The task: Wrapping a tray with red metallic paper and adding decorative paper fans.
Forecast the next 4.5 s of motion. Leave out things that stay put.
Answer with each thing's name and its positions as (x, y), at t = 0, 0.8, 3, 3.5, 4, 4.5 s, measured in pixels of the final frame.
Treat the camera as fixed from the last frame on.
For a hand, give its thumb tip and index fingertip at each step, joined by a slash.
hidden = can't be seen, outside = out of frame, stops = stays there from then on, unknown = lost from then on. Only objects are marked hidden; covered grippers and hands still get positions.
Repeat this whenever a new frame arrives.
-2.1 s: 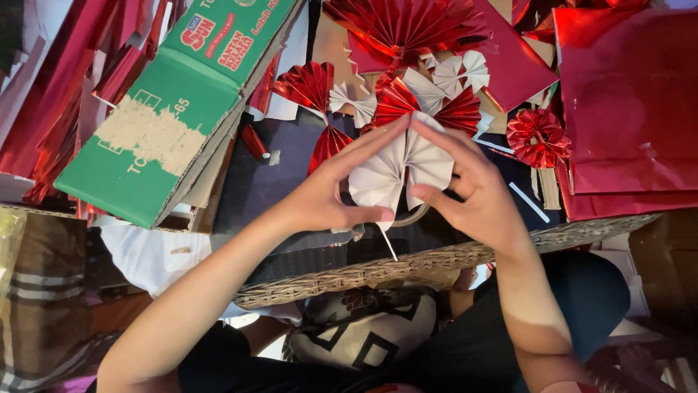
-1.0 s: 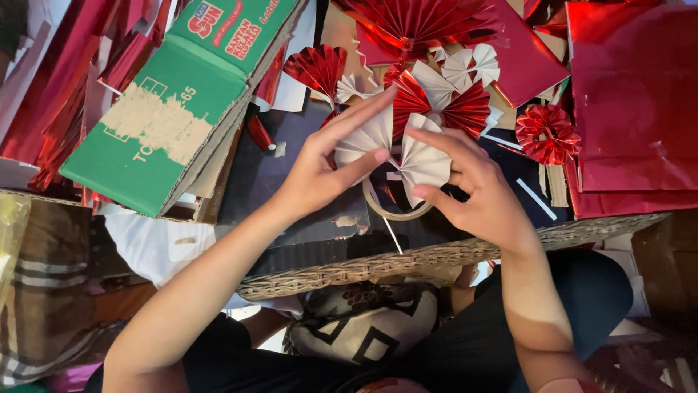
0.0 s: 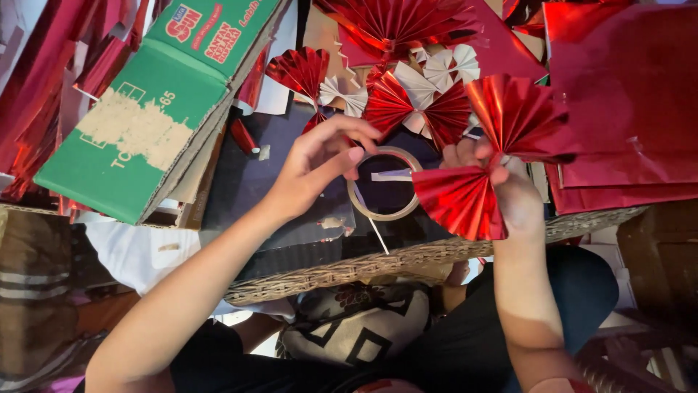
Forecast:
red pleated bow-shaped paper fan with white back: (491, 162) (409, 132) (318, 116) stops
red metallic paper sheet with white back: hidden hidden hidden hidden (122, 26) (504, 123)
green printed cardboard flap: (161, 87) (161, 87) (192, 72) (194, 81) stops
left hand: (364, 153)/(378, 132) (370, 148)/(367, 103) outside unknown
right hand: (498, 170)/(480, 154) (406, 168)/(418, 126) (409, 162)/(404, 144) (409, 158)/(403, 144) (400, 173)/(400, 151) (456, 152)/(478, 111)

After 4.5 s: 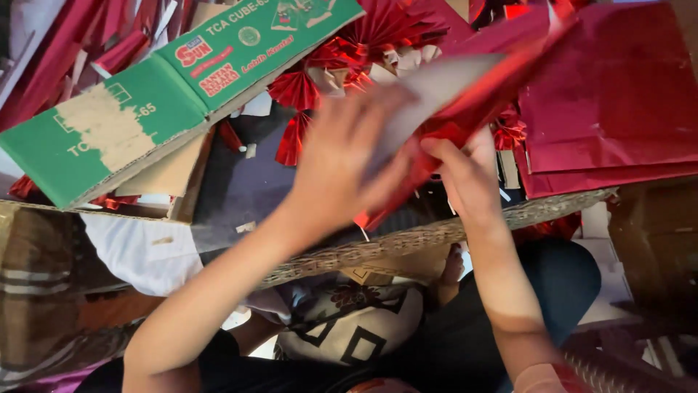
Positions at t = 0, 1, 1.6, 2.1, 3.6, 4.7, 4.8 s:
red metallic paper sheet with white back: (458, 109) (377, 146) (389, 152) (373, 175) (406, 130) (386, 205) (386, 204)
left hand: (410, 143)/(409, 98) (339, 100)/(336, 84) (315, 85)/(355, 79) (349, 151)/(359, 100) (362, 148)/(357, 68) (337, 156)/(360, 108) (337, 152)/(356, 101)
right hand: (424, 140)/(442, 102) (444, 134)/(442, 102) (451, 131)/(451, 133) (436, 169)/(423, 124) (441, 137)/(452, 145) (419, 210)/(416, 175) (417, 194)/(400, 174)

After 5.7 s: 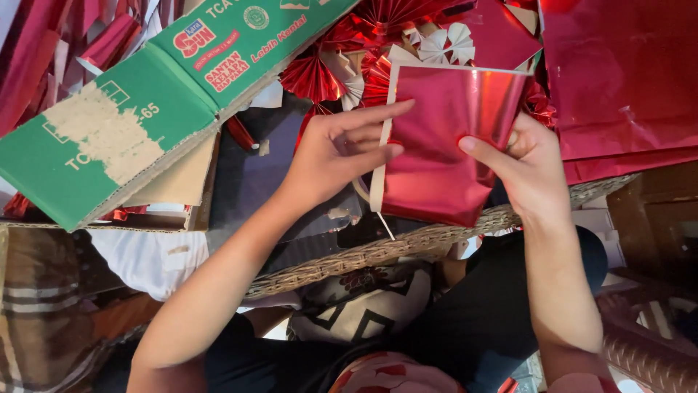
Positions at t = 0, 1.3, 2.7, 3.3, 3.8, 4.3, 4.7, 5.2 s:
red metallic paper sheet with white back: (449, 142) (462, 146) (302, 232) (300, 233) (301, 239) (304, 242) stops
left hand: (400, 153)/(408, 104) (401, 183)/(414, 102) (267, 269)/(248, 202) (260, 274)/(245, 207) (265, 279)/(241, 214) (272, 283)/(241, 219) (277, 292)/(244, 232) (327, 224)/(342, 172)
right hand: (464, 144)/(471, 122) (476, 146)/(490, 120) (336, 233)/(321, 228) (336, 212)/(334, 205) (337, 213)/(324, 180) (338, 212)/(310, 163) (340, 217)/(311, 150) (343, 210)/(349, 162)

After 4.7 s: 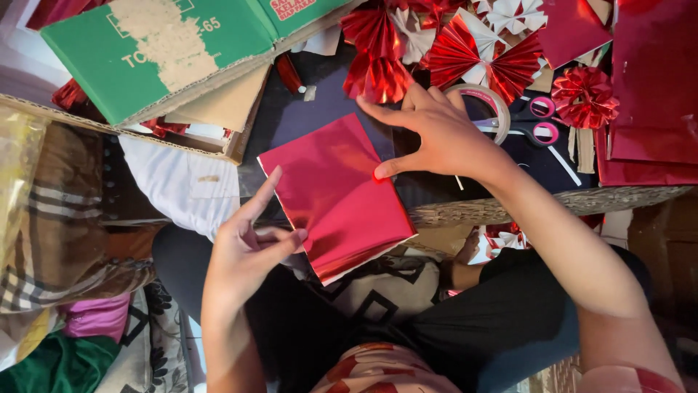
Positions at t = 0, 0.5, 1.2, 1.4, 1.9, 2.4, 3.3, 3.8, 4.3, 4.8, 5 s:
red metallic paper sheet with white back: (337, 198) (333, 195) (335, 198) (332, 190) (338, 185) (409, 122) (320, 154) (314, 169) (309, 160) (344, 173) (342, 185)
scissors with black and pink handles: (521, 124) (521, 124) (521, 124) (521, 124) (521, 124) (521, 124) (533, 110) (578, 106) (620, 126) (479, 194) (477, 215)
left hand: (300, 236)/(277, 172) (363, 177)/(389, 124) (388, 191)/(377, 125) (386, 188)/(377, 127) (362, 162)/(374, 114) (374, 180)/(313, 90) (264, 186)/(281, 142) (245, 177)/(260, 129) (255, 191)/(274, 128) (278, 209)/(314, 134) (219, 219)/(302, 133)
right hand: (375, 174)/(357, 103) (377, 171)/(395, 118) (389, 214)/(423, 177) (392, 233)/(426, 194) (391, 200)/(399, 156) (481, 179)/(463, 160) (547, 132)/(543, 109) (595, 130)/(606, 75) (690, 122)/(547, 154) (457, 162)/(443, 194) (445, 217)/(419, 219)

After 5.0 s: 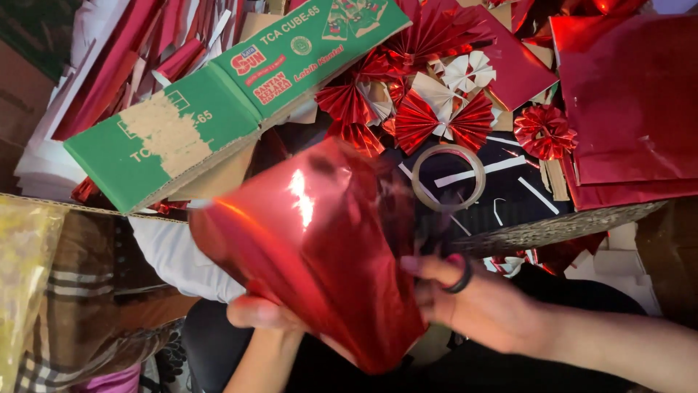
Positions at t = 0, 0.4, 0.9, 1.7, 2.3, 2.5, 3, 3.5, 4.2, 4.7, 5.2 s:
red metallic paper sheet with white back: (322, 249) (398, 213) (380, 146) (338, 171) (330, 199) (329, 198) (326, 205) (321, 207) (314, 208) (329, 210) (331, 210)
scissors with black and pink handles: (449, 262) (558, 173) (590, 181) (483, 265) (474, 274) (474, 275) (477, 279) (475, 274) (467, 267) (475, 276) (474, 275)
left hand: (213, 294)/(281, 209) (325, 299)/(299, 205) (349, 216)/(350, 123) (306, 201)/(305, 117) (312, 223)/(316, 131) (314, 227)/(320, 134) (310, 233)/(322, 141) (309, 235)/(319, 143) (312, 238)/(313, 138) (315, 244)/(321, 146) (316, 246)/(321, 149)
right hand: (421, 267)/(398, 271) (463, 204)/(513, 186) (514, 219)/(511, 193) (505, 316)/(461, 291) (491, 345)/(463, 284) (491, 351)/(474, 285) (483, 316)/(479, 293) (509, 344)/(490, 293) (486, 297)/(486, 298) (508, 359)/(488, 292) (502, 358)/(483, 294)

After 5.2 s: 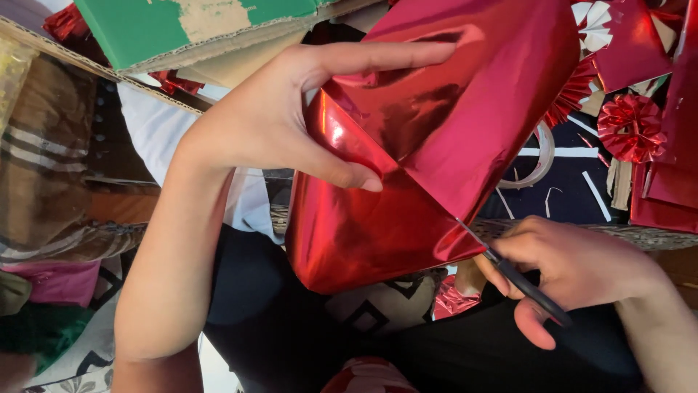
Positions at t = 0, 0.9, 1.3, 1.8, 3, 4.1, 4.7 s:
red metallic paper sheet with white back: (420, 147) (414, 150) (413, 152) (405, 152) (417, 166) (410, 170) (416, 169)
scissors with black and pink handles: (502, 263) (498, 259) (496, 256) (494, 255) (487, 257) (485, 253) (493, 259)
left hand: (380, 188)/(443, 55) (382, 189)/(441, 55) (381, 192)/(445, 63) (380, 194)/(444, 66) (395, 203)/(457, 80) (390, 205)/(458, 79) (387, 203)/(463, 97)
right hand: (514, 354)/(517, 287) (492, 320)/(515, 288) (500, 345)/(507, 282) (519, 300)/(505, 289) (489, 331)/(495, 283) (473, 317)/(502, 282) (479, 313)/(444, 242)

